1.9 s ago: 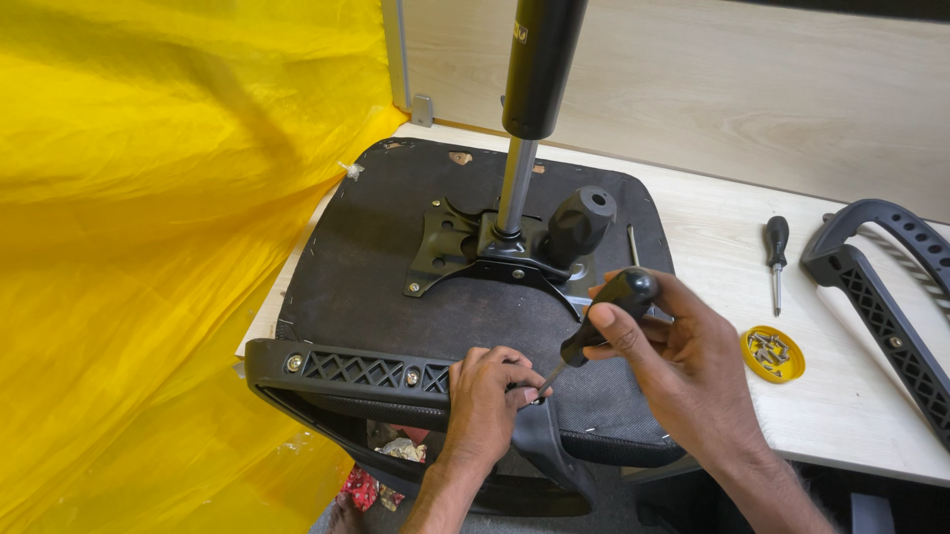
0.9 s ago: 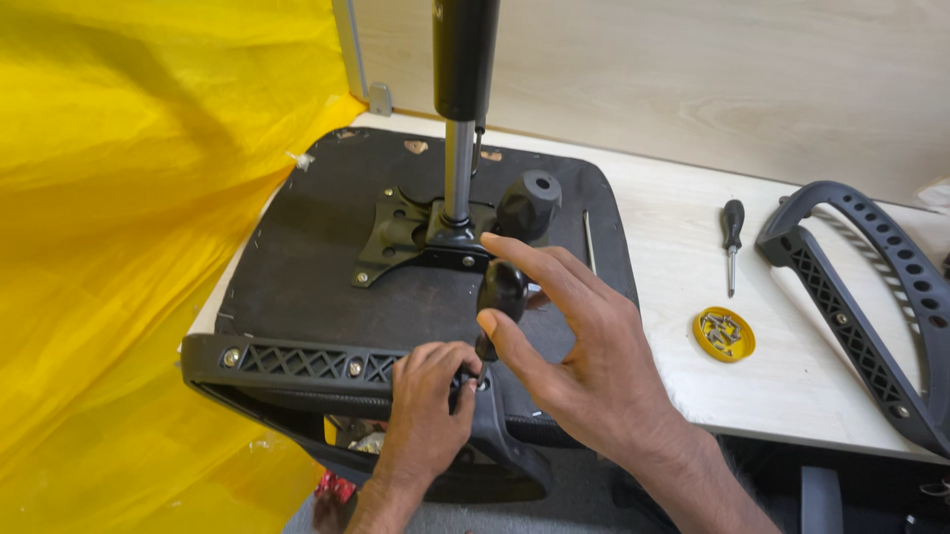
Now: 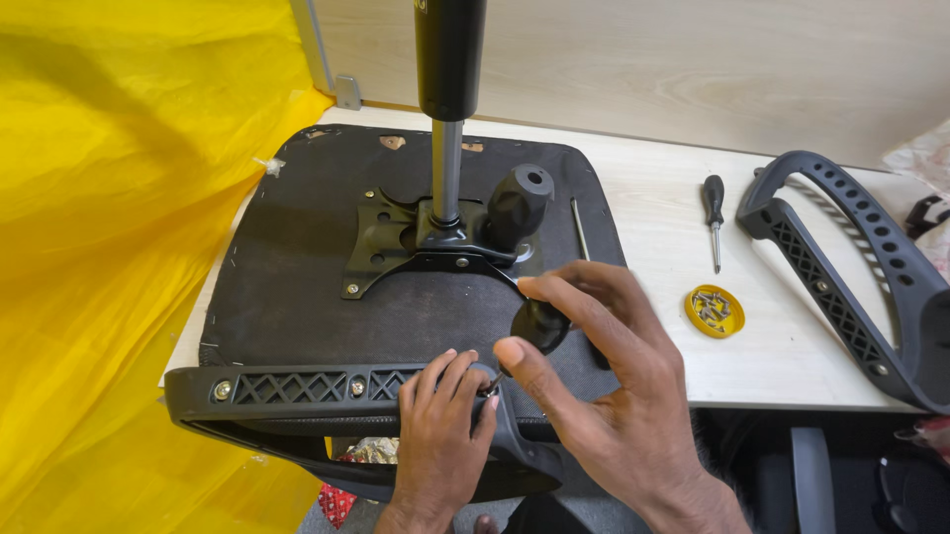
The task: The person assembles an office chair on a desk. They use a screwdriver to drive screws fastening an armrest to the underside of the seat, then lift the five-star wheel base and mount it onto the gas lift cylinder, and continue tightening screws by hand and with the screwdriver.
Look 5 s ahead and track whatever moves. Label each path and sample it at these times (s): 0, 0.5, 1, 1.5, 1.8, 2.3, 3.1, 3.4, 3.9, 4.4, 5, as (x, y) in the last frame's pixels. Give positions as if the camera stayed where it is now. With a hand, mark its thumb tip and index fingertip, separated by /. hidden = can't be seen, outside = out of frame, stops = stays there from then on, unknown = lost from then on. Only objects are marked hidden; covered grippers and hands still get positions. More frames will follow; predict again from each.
large black-handled screwdriver: (534, 332) (506, 345) (506, 333) (504, 329) (506, 327) (515, 326) (523, 335) (524, 326) (515, 340) (522, 329) (513, 342)
left hand: (495, 405)/(483, 381) (499, 413)/(485, 395) (501, 412)/(481, 402) (505, 410)/(482, 397) (509, 412)/(481, 397) (507, 412)/(483, 389) (506, 412)/(481, 394) (504, 402)/(491, 373) (509, 390)/(494, 389) (518, 393)/(493, 380) (527, 390)/(489, 391)
right hand: (516, 345)/(526, 287) (495, 362)/(497, 297) (490, 360)/(501, 291) (492, 348)/(490, 285) (489, 353)/(490, 290) (503, 353)/(510, 291) (496, 344)/(515, 288) (521, 337)/(530, 256) (515, 333)/(513, 279) (530, 332)/(530, 277) (509, 347)/(518, 305)

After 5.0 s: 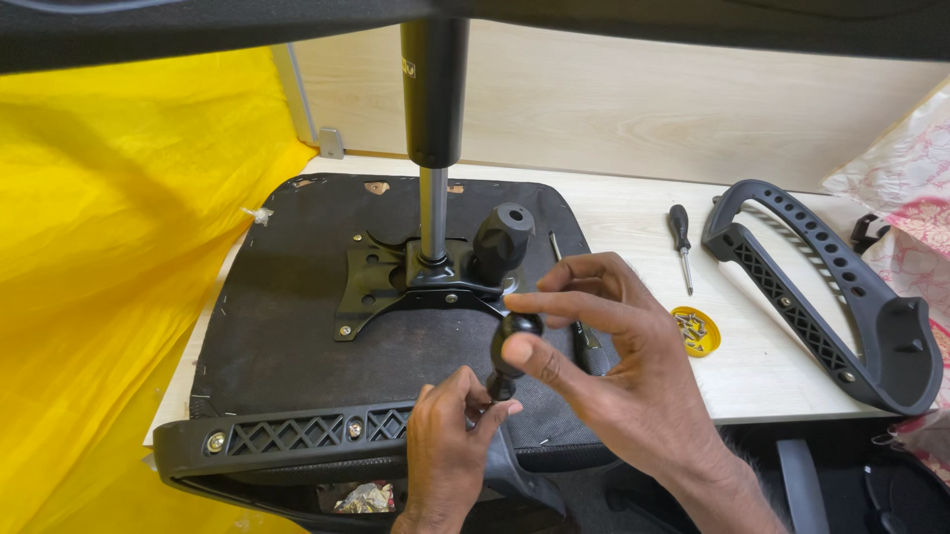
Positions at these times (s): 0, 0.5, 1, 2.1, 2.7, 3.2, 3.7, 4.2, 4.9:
large black-handled screwdriver: (514, 350) (525, 350) (538, 360) (530, 347) (532, 342) (526, 348) stops
left hand: (524, 404)/(487, 408) (498, 417)/(492, 403) (507, 417)/(485, 416) (498, 424)/(488, 406) (501, 424)/(489, 403) (500, 424)/(488, 404) (501, 424)/(487, 404) (503, 425)/(489, 404) (498, 432)/(487, 413)
right hand: (511, 354)/(516, 315) (537, 352)/(514, 305) (519, 355)/(534, 315) (519, 359)/(526, 302) (518, 355)/(525, 296) (506, 355)/(517, 303) (523, 356)/(519, 295) (518, 369)/(513, 301) (511, 357)/(522, 301)

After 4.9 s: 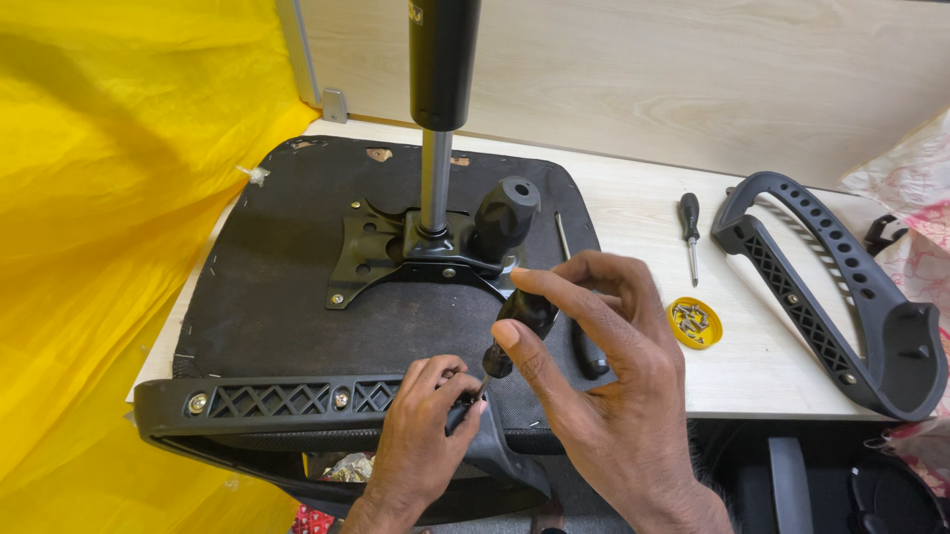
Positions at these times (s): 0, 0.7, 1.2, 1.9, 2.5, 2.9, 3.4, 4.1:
right hand: (505, 338)/(521, 280) (509, 342)/(524, 281) (493, 341)/(519, 290) (515, 345)/(513, 289) (511, 347)/(512, 301) (536, 346)/(529, 297) (535, 344)/(527, 295) (488, 354)/(501, 304)

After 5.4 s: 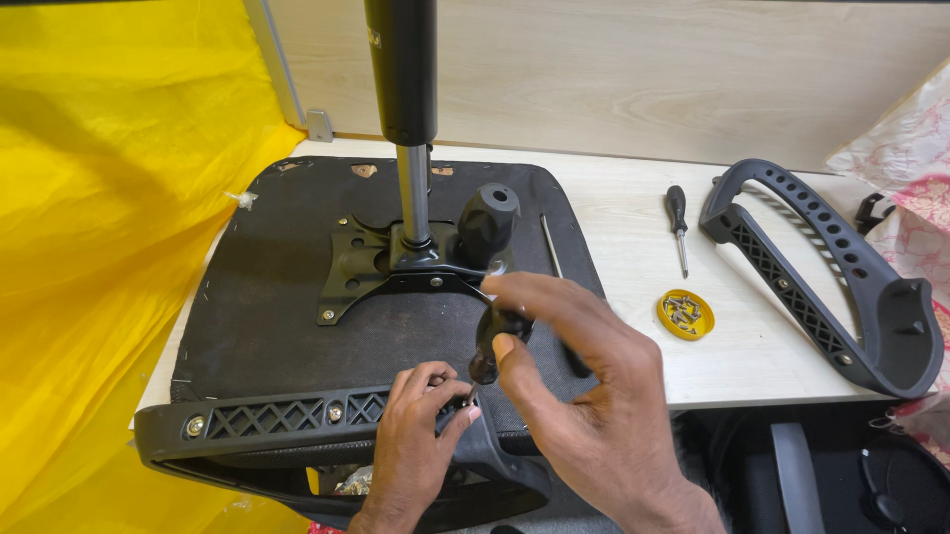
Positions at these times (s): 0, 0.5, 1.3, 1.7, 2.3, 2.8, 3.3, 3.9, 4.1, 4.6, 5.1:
large black-handled screwdriver: (500, 334) (512, 329) (527, 335) (521, 335) (517, 336) (509, 336) (512, 342) (514, 331) (511, 331) (501, 345) (509, 337)
right hand: (502, 350)/(497, 279) (509, 347)/(494, 284) (519, 360)/(517, 297) (517, 368)/(508, 294) (506, 370)/(508, 301) (496, 365)/(498, 295) (490, 364)/(498, 301) (515, 353)/(506, 292) (494, 355)/(495, 293) (473, 375)/(480, 309) (476, 361)/(485, 306)

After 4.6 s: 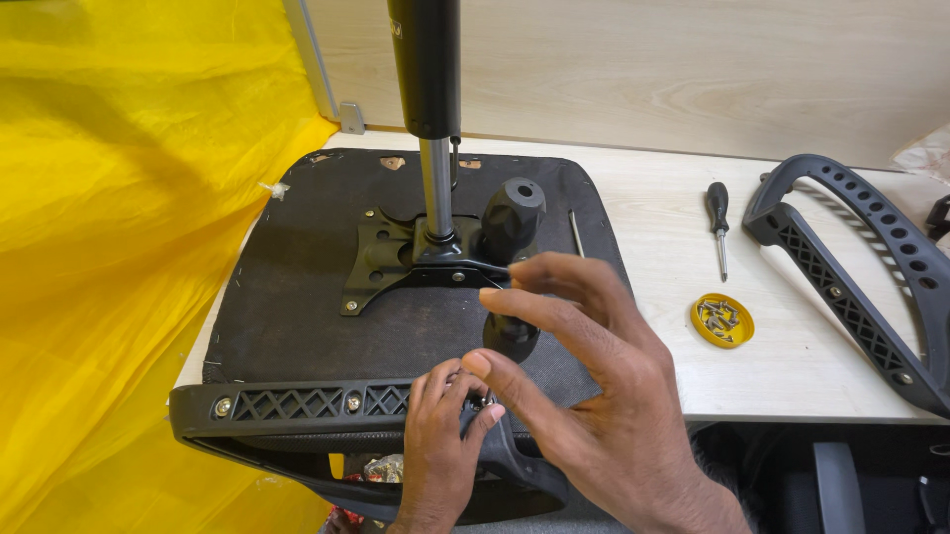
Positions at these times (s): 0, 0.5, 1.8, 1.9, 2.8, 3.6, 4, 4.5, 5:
large black-handled screwdriver: (508, 337) (517, 330) (512, 324) (514, 323) (505, 341) (503, 332) (514, 329) (508, 321) (487, 317)
right hand: (479, 365)/(488, 300) (483, 352)/(494, 297) (489, 353)/(506, 263) (496, 346)/(515, 259) (473, 371)/(477, 307) (500, 361)/(487, 296) (509, 357)/(511, 271) (495, 347)/(506, 264) (485, 344)/(478, 264)

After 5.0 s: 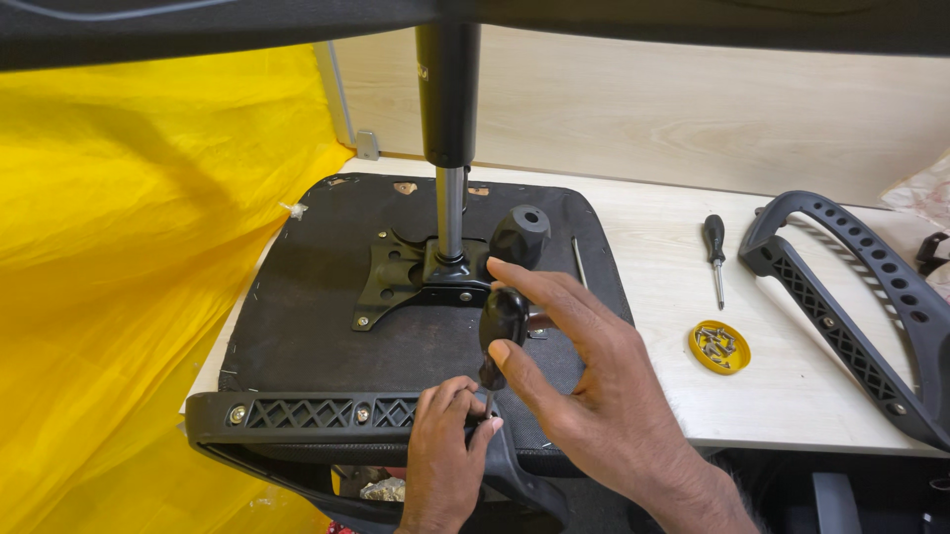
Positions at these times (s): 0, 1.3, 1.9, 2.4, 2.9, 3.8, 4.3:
large black-handled screwdriver: (500, 331) (509, 343) (518, 364) (514, 355) (491, 335) (510, 338) (510, 342)
right hand: (498, 355)/(493, 282) (498, 370)/(504, 296) (517, 391)/(505, 310) (503, 379)/(515, 292) (464, 356)/(484, 281) (479, 355)/(500, 288) (481, 355)/(500, 290)

